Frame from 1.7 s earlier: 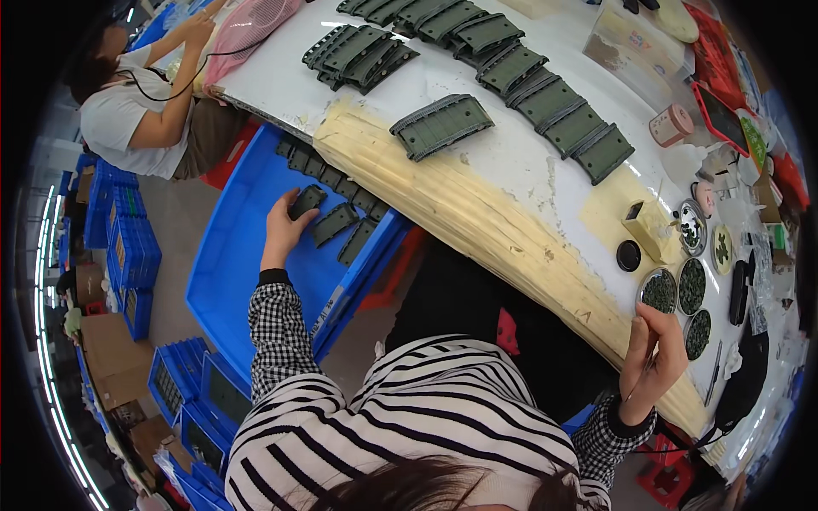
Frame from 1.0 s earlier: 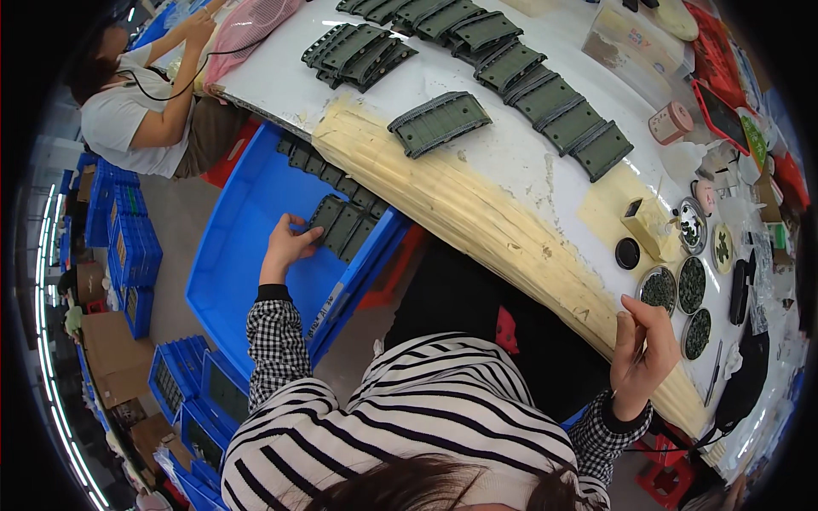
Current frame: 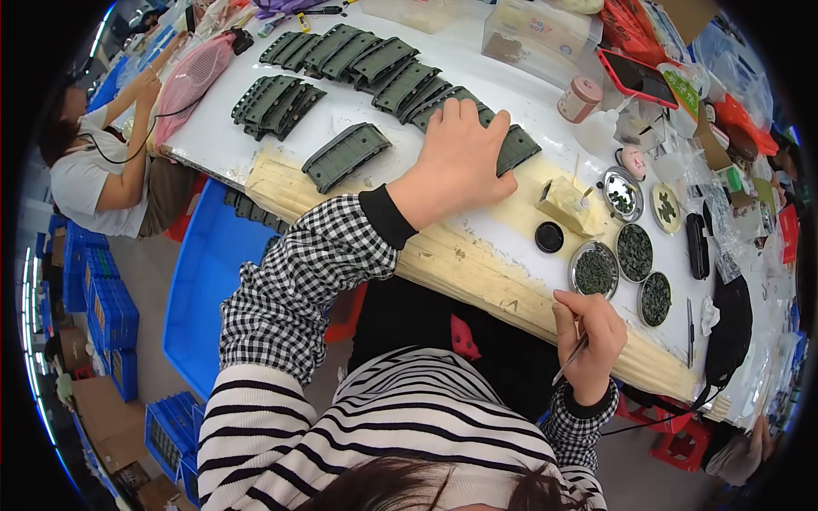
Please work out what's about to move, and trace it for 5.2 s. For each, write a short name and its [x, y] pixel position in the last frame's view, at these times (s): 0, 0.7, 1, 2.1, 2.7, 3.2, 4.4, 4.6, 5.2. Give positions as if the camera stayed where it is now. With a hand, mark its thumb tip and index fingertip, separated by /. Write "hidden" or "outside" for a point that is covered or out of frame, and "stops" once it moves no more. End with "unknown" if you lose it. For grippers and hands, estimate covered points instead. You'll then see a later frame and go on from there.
metal tweezers: [570, 359] [587, 349] [582, 339] [575, 354] [589, 348] [579, 332] [594, 343] [594, 342] [590, 351]
bunch of green model tank hulls: [483, 128] [203, 181] [227, 252] hidden [246, 243] stops
green model tank hull: [405, 87] [405, 87] [405, 87] [404, 81] [275, 98] [212, 237] [220, 227] stops
left hand: [504, 174]/[503, 116] [221, 219]/[169, 149] [236, 266]/[216, 237] [414, 95]/[380, 83] [266, 134]/[241, 130] [210, 249]/[197, 251] [188, 233]/[182, 235] [159, 222]/[153, 224] [409, 114]/[391, 92]

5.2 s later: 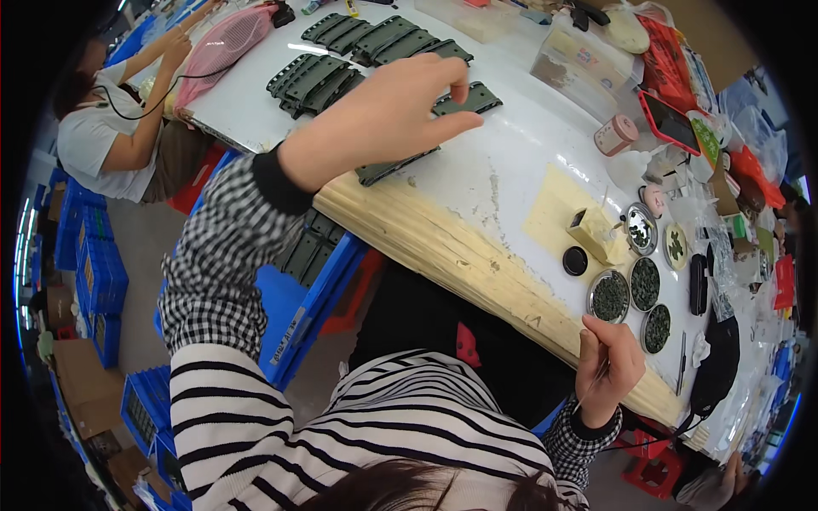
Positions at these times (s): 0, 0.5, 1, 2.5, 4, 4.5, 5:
metal tweezers: [601, 370] [617, 385] [651, 373] [569, 385] [657, 342] [644, 343] [652, 320]
green model tank hull: [394, 166] [394, 166] [394, 166] [485, 275] [524, 275] [529, 266] [533, 295]
green model tank hull: [470, 101] [441, 72] [266, 306] hidden hidden hidden hidden
left hand: [469, 122]/[452, 97] [416, 103]/[399, 79] [267, 323]/[251, 307] [473, 296]/[508, 260] [535, 267]/[547, 250] [532, 251]/[548, 236] [552, 295]/[561, 275]
right hand: [582, 329]/[589, 322] [608, 338]/[620, 331] [651, 316]/[657, 309] [528, 352]/[574, 289] [653, 310]/[664, 294] [630, 318]/[643, 301] [632, 294]/[632, 295]

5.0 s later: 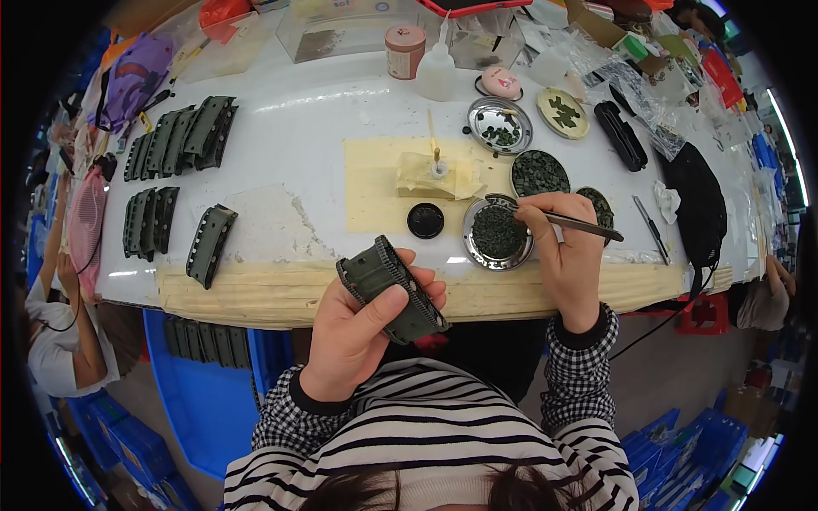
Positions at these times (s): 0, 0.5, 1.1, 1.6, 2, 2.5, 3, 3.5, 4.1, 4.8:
metal tweezers: [569, 222] [552, 207] [524, 284] [510, 311] [504, 314] [503, 314] [500, 312] [500, 312] [514, 237] [509, 242]
green model tank hull: [391, 291] [403, 297] [438, 307] [412, 284] [407, 282] [409, 283] [407, 283] [406, 281] [363, 267] [329, 273]
left hand: [395, 290]/[408, 253] [402, 291]/[399, 243] [408, 259]/[435, 290] [394, 270]/[413, 289] [392, 270]/[412, 283] [394, 267]/[413, 282] [393, 267]/[412, 282] [391, 265]/[412, 282] [366, 270]/[351, 212] [321, 262]/[326, 227]
right hand: [523, 210]/[526, 209] [510, 202]/[515, 200] [467, 296]/[457, 278] [444, 310]/[441, 281] [435, 311]/[432, 279] [434, 310]/[433, 280] [433, 311]/[434, 278] [437, 306]/[432, 277] [468, 222]/[461, 218] [458, 230]/[454, 220]

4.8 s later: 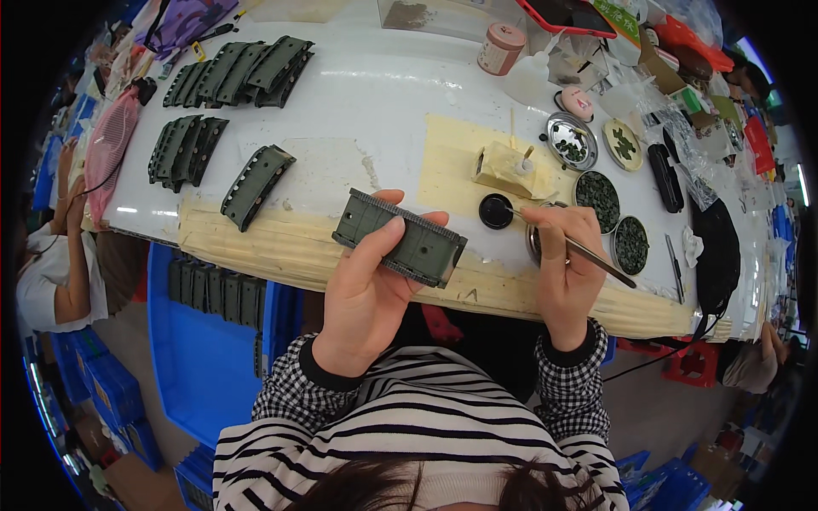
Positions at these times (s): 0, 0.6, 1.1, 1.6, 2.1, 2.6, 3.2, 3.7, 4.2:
metal tweezers: [575, 248] [564, 296] [565, 298] [560, 313] [559, 317] [564, 330] [562, 343] [564, 347] [563, 353]
green model tank hull: [400, 239] [418, 246] [418, 246] [428, 250] [427, 251] [431, 252] [435, 255] [437, 260] [440, 262]
left hand: [393, 226]/[399, 193] [414, 233]/[421, 206] [415, 234]/[421, 207] [419, 236]/[431, 213] [421, 238]/[431, 212] [427, 244]/[437, 210] [430, 245]/[445, 213] [429, 249]/[451, 217] [433, 252]/[456, 220]
right hand: [532, 226]/[528, 216] [524, 281]/[506, 260] [518, 282]/[504, 262] [516, 290]/[506, 270] [513, 293]/[505, 277] [503, 320]/[506, 288] [497, 331]/[503, 298] [499, 343]/[504, 309] [505, 352]/[503, 313]

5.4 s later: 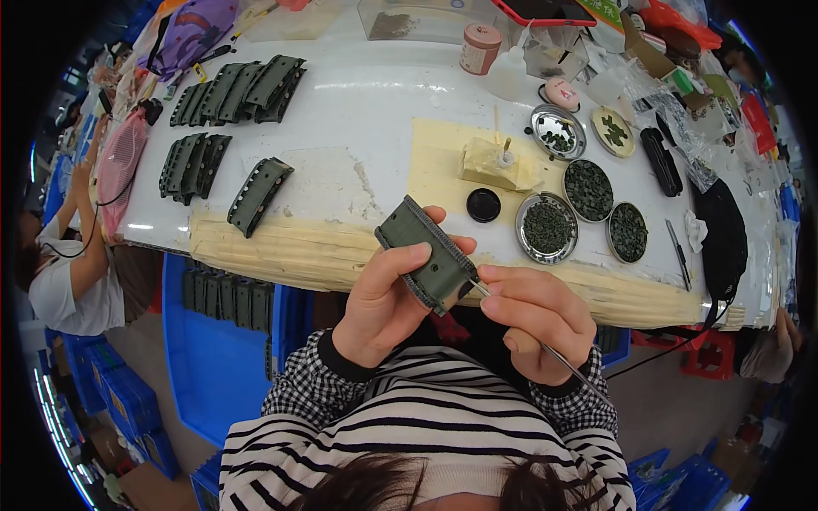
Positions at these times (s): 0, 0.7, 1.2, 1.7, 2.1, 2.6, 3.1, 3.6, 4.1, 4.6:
metal tweezers: [543, 345] [603, 223] [592, 212] [576, 298] [567, 297] [562, 289] [569, 273] [546, 221] [575, 268] [552, 223]
green model tank hull: [427, 254] [410, 234] [441, 246] [478, 260] [474, 258] [474, 257] [469, 252] [398, 234] [402, 227] [407, 227]
left hand: [415, 248]/[436, 209] [406, 231]/[421, 199] [440, 241]/[434, 188] [464, 231]/[485, 251] [455, 228]/[477, 249] [455, 232]/[479, 251] [457, 235]/[476, 215] [399, 230]/[394, 185] [381, 215]/[395, 185] [384, 215]/[400, 188]
right hand: [485, 328]/[487, 300] [576, 207]/[573, 203] [567, 199]/[565, 198] [508, 285]/[517, 256] [503, 291]/[506, 258] [510, 274]/[504, 250] [531, 257]/[514, 244] [506, 209]/[507, 204] [540, 245]/[522, 234] [510, 210]/[508, 204]

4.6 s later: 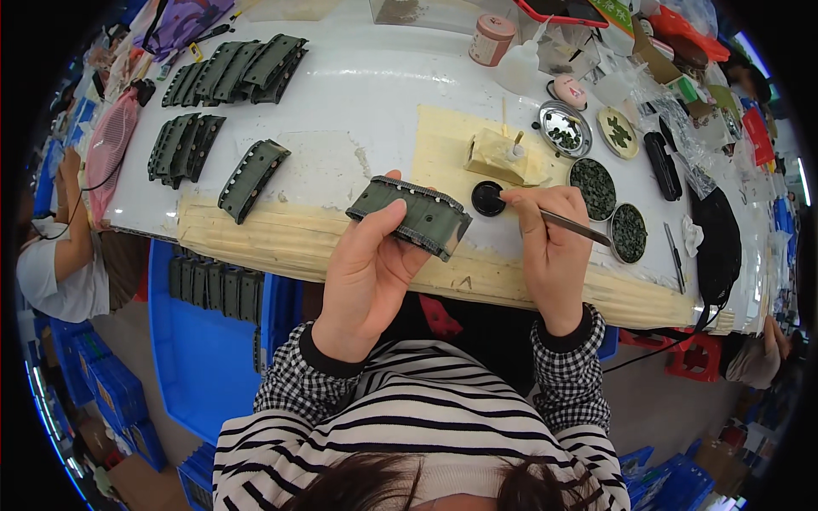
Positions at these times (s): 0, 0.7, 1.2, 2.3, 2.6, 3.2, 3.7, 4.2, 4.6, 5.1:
metal tweezers: [557, 220] [552, 294] [553, 292] [545, 333] [546, 335] [579, 325] [571, 317] [559, 333] [548, 339] [545, 343]
green model tank hull: [409, 217] [420, 218] [420, 220] [424, 224] [425, 225] [430, 217] [414, 178] [425, 185] [443, 222] [432, 226]
left hand: [386, 204]/[402, 177] [395, 202]/[409, 174] [400, 204]/[411, 173] [402, 216]/[403, 163] [403, 219]/[406, 165] [383, 195]/[415, 160] [346, 158]/[430, 171] [358, 164]/[435, 179] [364, 189]/[428, 193] [359, 196]/[419, 186]
right hand: [516, 204]/[514, 199] [510, 288]/[492, 263] [505, 276]/[485, 255] [482, 314]/[482, 280] [481, 321]/[482, 283] [568, 346]/[530, 284] [574, 332]/[525, 275] [494, 325]/[515, 279] [485, 309]/[494, 276] [480, 310]/[493, 275]

